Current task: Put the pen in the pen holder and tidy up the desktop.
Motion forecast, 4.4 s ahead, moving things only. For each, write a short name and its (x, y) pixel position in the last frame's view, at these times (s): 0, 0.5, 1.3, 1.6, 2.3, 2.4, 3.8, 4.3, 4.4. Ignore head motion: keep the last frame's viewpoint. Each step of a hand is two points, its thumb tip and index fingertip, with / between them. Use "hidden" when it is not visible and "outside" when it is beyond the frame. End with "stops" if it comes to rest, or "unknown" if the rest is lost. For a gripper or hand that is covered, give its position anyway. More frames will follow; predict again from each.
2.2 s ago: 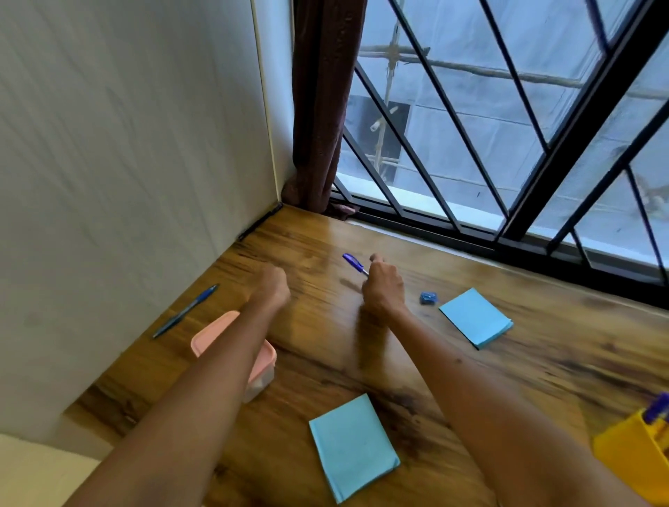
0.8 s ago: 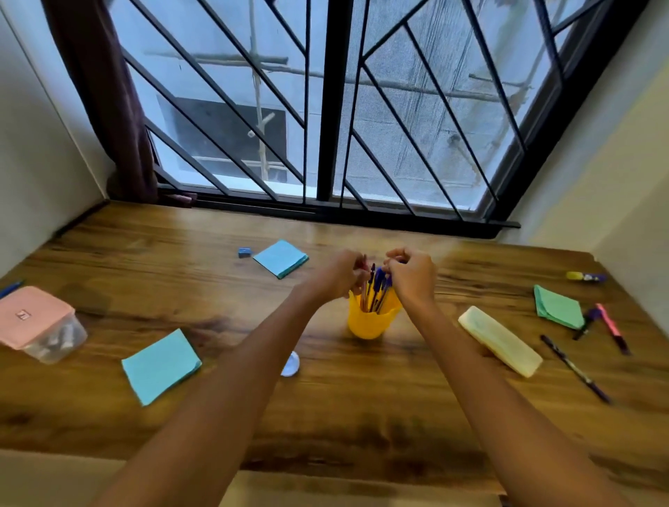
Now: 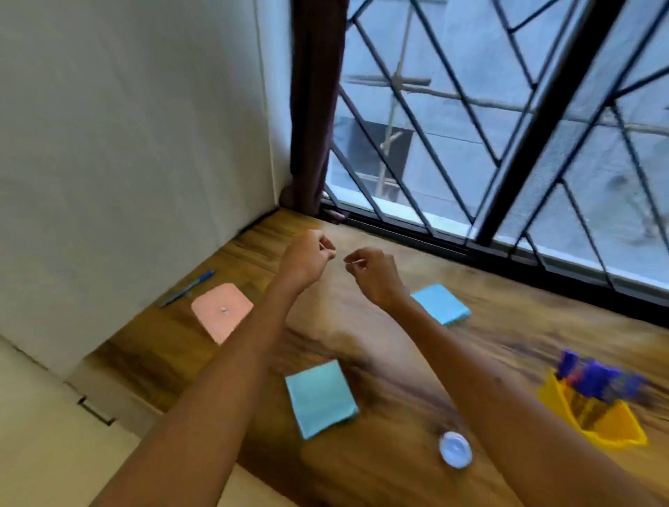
light blue pen: (188, 289) (206, 272) (232, 247) (274, 249) (572, 340) (603, 360) hidden hidden hidden
black pen: (258, 222) (258, 222) (274, 256) (310, 254) (576, 316) (621, 328) hidden hidden hidden
left hand: (334, 254)/(335, 254) (197, 267)/(198, 265) (222, 247)/(224, 248) (276, 239)/(273, 235) (561, 318)/(554, 314) (597, 338)/(587, 331) outside outside outside
right hand: (350, 266)/(345, 262) (246, 242)/(240, 222) (270, 244)/(274, 240) (305, 254)/(304, 249) (607, 307)/(623, 276) (648, 324)/outside outside outside outside

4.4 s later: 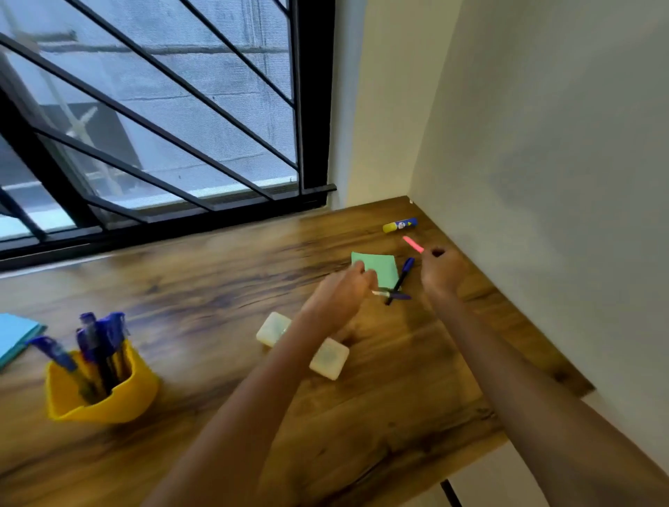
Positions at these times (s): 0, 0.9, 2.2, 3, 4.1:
pale pen with dark ends: (378, 293) (32, 324) hidden hidden hidden
bright pink pen: (420, 249) outside (581, 326) stops
black pen with blue cap: (399, 280) (399, 280) (403, 273) (117, 283) hidden
yellow pen holder: (102, 389) (102, 389) (102, 389) (102, 389) (207, 353)
left hand: (367, 285)/(376, 277) (55, 352)/(52, 339) (277, 300)/(277, 296) (12, 332)/(10, 284) (212, 385)/(175, 328)
right hand: (428, 251)/(427, 250) (86, 305)/(90, 301) (384, 293)/(402, 288) (104, 301)/(97, 301) (271, 306)/(268, 299)

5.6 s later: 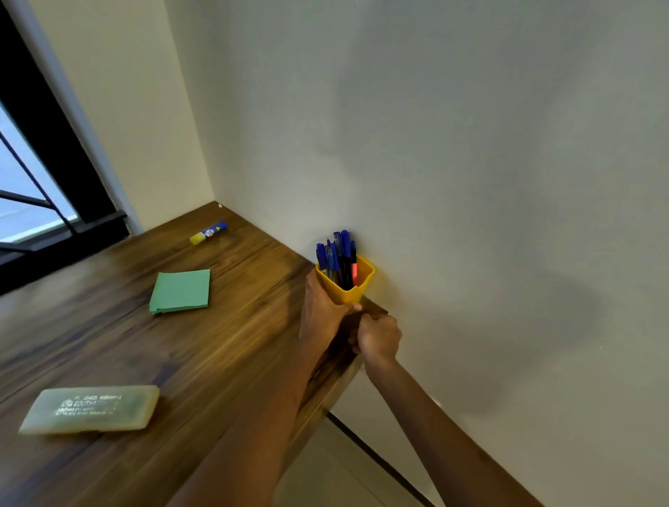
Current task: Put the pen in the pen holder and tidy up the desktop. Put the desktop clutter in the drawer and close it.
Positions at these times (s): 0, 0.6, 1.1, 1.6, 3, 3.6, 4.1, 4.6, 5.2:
left hand: (364, 307)/(318, 266) (275, 312)/(243, 278) outside unknown
right hand: (369, 314)/(362, 319) (306, 325)/(301, 330) (59, 425)/(45, 433) outside outside unknown

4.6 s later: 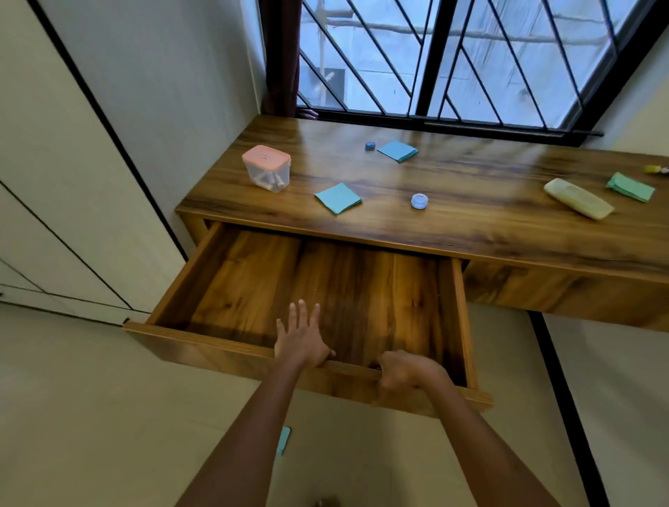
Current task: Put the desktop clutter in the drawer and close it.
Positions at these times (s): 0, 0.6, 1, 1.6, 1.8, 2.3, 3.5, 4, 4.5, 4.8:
clear box with pink lid: (268, 167) (268, 167) (268, 167) (275, 166) (275, 168) (265, 188) (188, 324) (194, 321) stops
small round pale blue container: (419, 201) (419, 201) (419, 201) (418, 199) (417, 198) (390, 205) (261, 352) stops
left hand: (333, 348)/(314, 299) (331, 330)/(304, 294) (282, 217)/(261, 184) (295, 169)/(269, 140) (290, 171)/(270, 143) (284, 190)/(260, 166) (234, 317)/(207, 284) (318, 227)/(301, 208) (362, 164)/(361, 144) (371, 158)/(377, 131)
right hand: (373, 396)/(378, 377) (349, 391)/(359, 360) (331, 245)/(339, 239) (391, 196)/(404, 181) (407, 200)/(411, 197) (381, 201)/(385, 195) (249, 344)/(254, 343) (368, 261)/(366, 262) (505, 210)/(518, 189) (528, 198)/(545, 171)

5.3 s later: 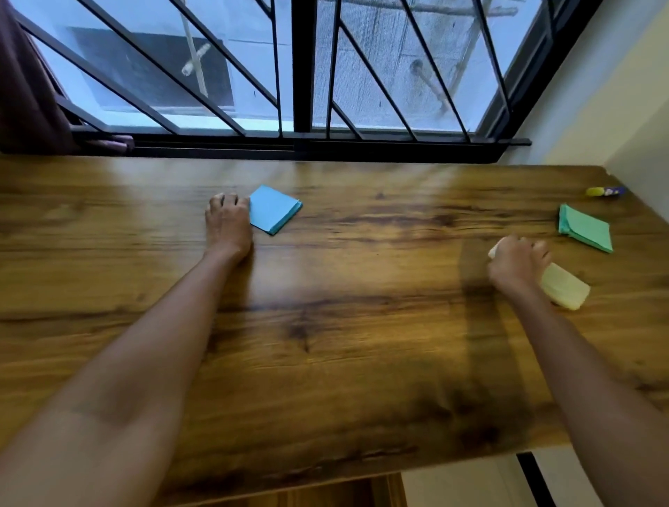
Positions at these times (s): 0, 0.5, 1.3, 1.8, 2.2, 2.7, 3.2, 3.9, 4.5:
translucent cream pencil case: (540, 274) (517, 286) outside outside outside outside outside stops
left hand: (235, 212)/(242, 195) (223, 231)/(234, 200) outside outside outside outside outside (341, 410)/(314, 349) (527, 254)/(513, 226)
right hand: (495, 265)/(514, 248) (479, 275)/(501, 243) outside outside outside outside outside (378, 384)/(398, 333) (628, 219)/(635, 184)

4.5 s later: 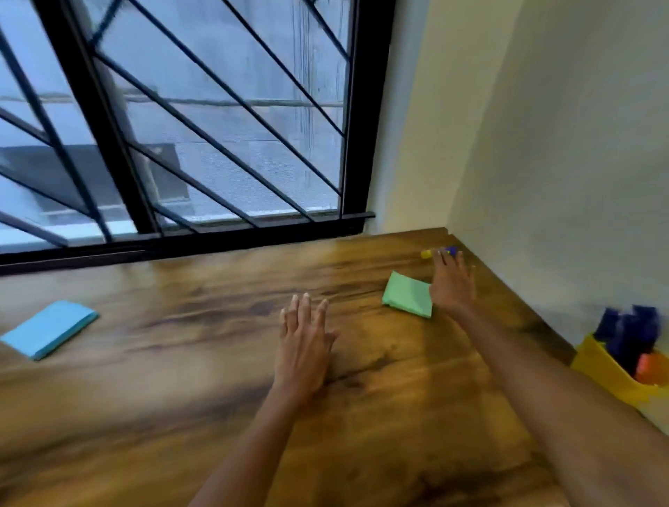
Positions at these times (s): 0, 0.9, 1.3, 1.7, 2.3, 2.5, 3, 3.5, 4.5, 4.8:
yellow and blue glue stick: (439, 253) (372, 246) (79, 430) outside hidden hidden hidden hidden hidden hidden
blue sticky note pad: (49, 328) (49, 328) (49, 328) (49, 328) (49, 328) (49, 328) (49, 328) (49, 328) (49, 331) outside
left hand: (333, 335)/(320, 307) (294, 327)/(280, 306) outside outside unknown
right hand: (439, 281)/(438, 247) (384, 254)/(376, 237) (56, 427)/(55, 393) outside unknown

